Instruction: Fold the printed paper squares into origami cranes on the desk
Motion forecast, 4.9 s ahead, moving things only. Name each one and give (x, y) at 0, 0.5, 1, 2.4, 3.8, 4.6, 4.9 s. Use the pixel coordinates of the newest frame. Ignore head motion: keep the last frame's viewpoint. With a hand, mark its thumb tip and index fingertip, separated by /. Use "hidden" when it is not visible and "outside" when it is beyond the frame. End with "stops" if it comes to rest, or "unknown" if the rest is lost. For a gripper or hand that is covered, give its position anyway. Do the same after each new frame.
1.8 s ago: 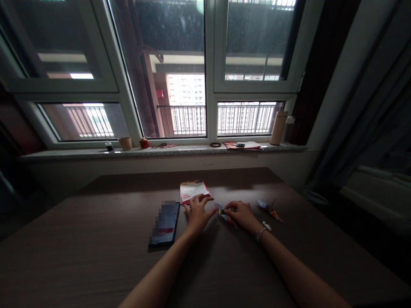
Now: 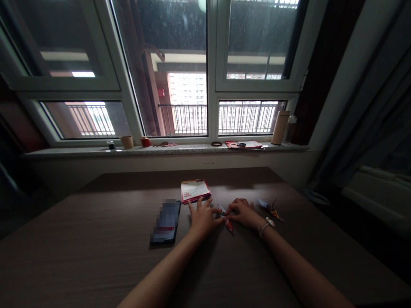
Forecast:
left hand: (225, 219)/(222, 213) (222, 216)/(224, 208) (223, 217)/(221, 209) (223, 218)/(222, 213) (223, 212)/(220, 205) (222, 212)/(220, 202) (222, 218)/(224, 212)

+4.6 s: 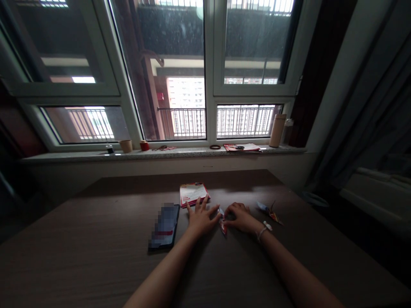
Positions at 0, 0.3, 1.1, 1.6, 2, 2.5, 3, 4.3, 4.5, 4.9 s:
left hand: (221, 215)/(219, 205) (221, 221)/(223, 215) (222, 221)/(218, 209) (221, 220)/(216, 206) (221, 221)/(218, 207) (222, 224)/(220, 219) (221, 223)/(217, 217) (220, 221)/(215, 208) (219, 221)/(216, 209) (216, 219)/(218, 216)

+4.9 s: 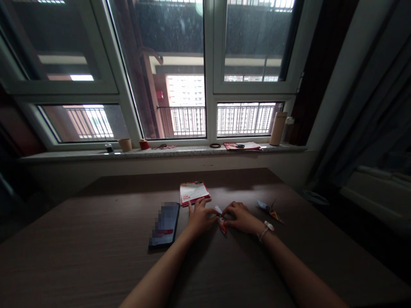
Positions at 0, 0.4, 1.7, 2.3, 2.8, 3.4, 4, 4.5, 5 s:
right hand: (224, 223)/(222, 216) (226, 220)/(221, 218) (222, 215)/(221, 216) stops

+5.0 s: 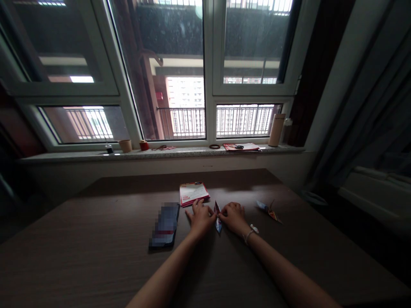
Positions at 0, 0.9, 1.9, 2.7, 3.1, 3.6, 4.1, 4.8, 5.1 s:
left hand: (215, 214)/(213, 215) (215, 215)/(215, 215) (215, 213)/(214, 214) (215, 214)/(216, 206) (217, 214)/(216, 214) stops

